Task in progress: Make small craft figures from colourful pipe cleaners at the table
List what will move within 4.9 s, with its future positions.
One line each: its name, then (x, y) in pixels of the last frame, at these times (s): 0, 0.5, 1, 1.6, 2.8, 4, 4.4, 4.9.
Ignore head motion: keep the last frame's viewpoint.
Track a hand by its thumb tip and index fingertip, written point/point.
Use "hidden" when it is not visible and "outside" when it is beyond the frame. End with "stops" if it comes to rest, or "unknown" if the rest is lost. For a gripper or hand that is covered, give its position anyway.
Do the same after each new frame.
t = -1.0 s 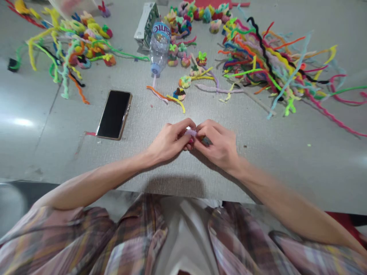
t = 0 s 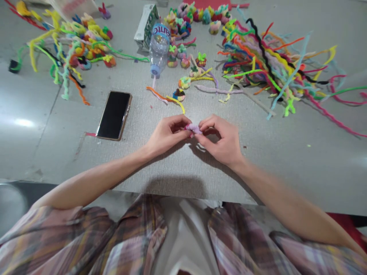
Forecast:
lilac, pink and yellow pipe cleaner figure with a light blue stem: (194, 131) (195, 139) (195, 137) (196, 136) (197, 135) (197, 134) stops
left hand: (192, 134)/(192, 131) (197, 142)/(191, 129) (199, 131)/(191, 126) (194, 143)/(196, 141) (194, 146)/(196, 141) (194, 139)/(198, 136) (197, 141)/(195, 136) (197, 137)/(195, 136)
right hand: (196, 134)/(201, 134) (193, 138)/(195, 129) (198, 135)/(199, 134) (198, 141)/(200, 138) (196, 141)/(198, 139) (197, 141)/(198, 136) stops

